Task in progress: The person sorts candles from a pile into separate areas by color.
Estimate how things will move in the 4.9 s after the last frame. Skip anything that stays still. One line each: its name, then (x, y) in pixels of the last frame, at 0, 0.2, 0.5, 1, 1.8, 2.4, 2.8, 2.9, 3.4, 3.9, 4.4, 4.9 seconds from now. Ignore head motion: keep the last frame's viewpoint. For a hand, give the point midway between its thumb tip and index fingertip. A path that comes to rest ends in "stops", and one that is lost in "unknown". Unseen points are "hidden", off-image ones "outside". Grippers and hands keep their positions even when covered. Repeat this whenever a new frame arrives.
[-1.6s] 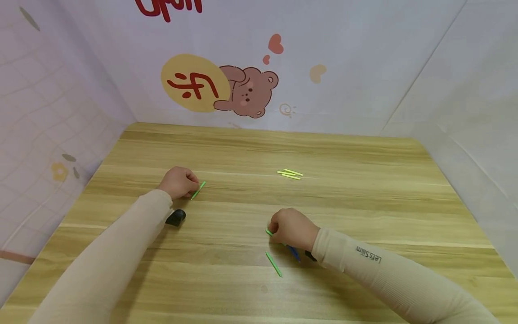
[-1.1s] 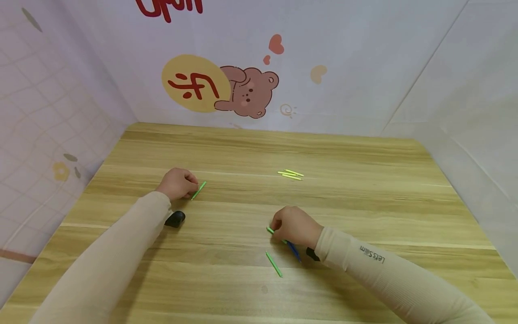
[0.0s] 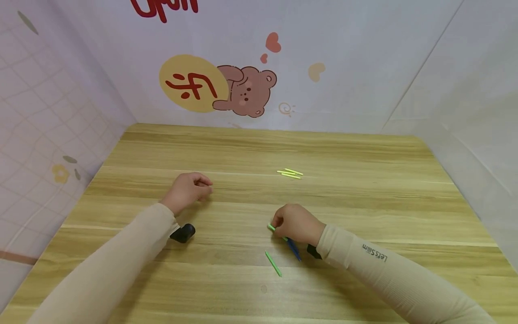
green candle: (278, 233) (278, 231) (278, 230) (278, 223) (269, 198) (261, 187) (253, 183) (252, 183) (242, 179) (230, 178) (223, 180) (214, 181)
left hand: (211, 189) (218, 194) (227, 199) (240, 214) (260, 244) (268, 256) (270, 260) (270, 260) stops
right hand: (276, 234) (275, 232) (276, 230) (277, 223) (267, 198) (260, 186) (253, 182) (252, 182) (241, 179) (228, 178) (220, 180) (213, 181)

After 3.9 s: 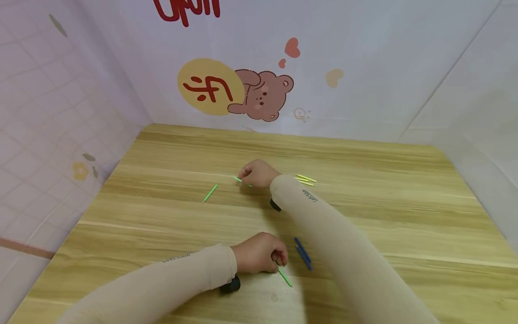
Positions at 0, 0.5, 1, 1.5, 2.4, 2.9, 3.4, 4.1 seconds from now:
green candle: (244, 182) (236, 183) (228, 184) stops
right hand: (241, 181) (234, 183) (226, 183) (223, 187) (225, 190) (230, 184) (242, 179) (261, 185)

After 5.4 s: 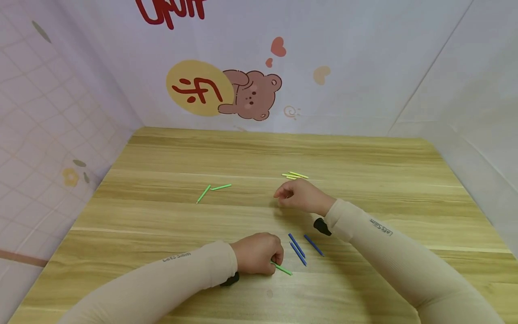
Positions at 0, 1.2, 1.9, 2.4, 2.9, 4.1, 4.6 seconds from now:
green candle: (281, 268) (275, 250) (268, 244) (254, 227) (240, 206) (217, 194) (213, 196)
left hand: (274, 269) (269, 254) (264, 247) (251, 231) (234, 212) (212, 199) (209, 201)
right hand: (278, 201) (291, 218) (300, 234) (308, 238) stops

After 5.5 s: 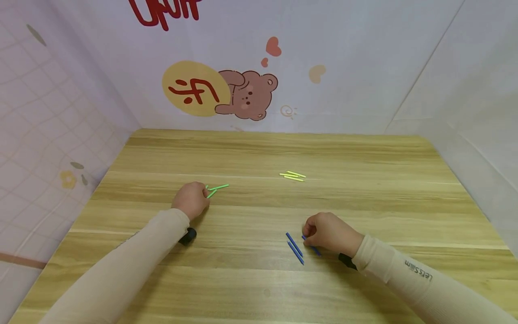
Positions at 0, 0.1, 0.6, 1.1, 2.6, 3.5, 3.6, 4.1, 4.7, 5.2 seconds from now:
blue candle: (312, 246) (312, 246) (312, 245) (312, 244) (313, 244) (313, 245) (313, 245) (313, 244) (327, 227) (348, 212)
left hand: (206, 202) (206, 201) (206, 201) (205, 201) (237, 205) (274, 233) (276, 235) (288, 245) (290, 250) (291, 252)
right hand: (307, 244) (307, 244) (308, 244) (308, 243) (309, 243) (310, 243) (310, 243) (310, 241) (325, 225) (345, 210)

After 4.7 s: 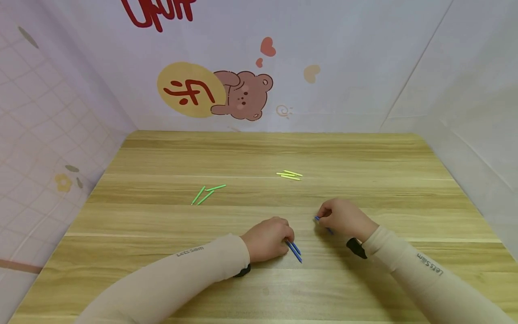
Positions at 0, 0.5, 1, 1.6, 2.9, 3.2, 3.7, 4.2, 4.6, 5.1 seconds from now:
blue candle: (324, 225) (345, 209) (356, 207) stops
right hand: (321, 223) (341, 207) (352, 203) (354, 204) (352, 206) (353, 203) (347, 198) (342, 201) (336, 205) (326, 215)

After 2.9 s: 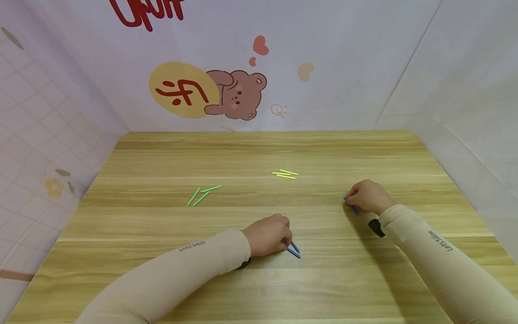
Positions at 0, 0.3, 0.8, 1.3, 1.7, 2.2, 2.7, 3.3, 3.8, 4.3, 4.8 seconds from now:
right hand: (348, 204) (348, 201) (343, 196) (337, 199) (332, 204) (322, 214) (311, 227) (302, 238) stops

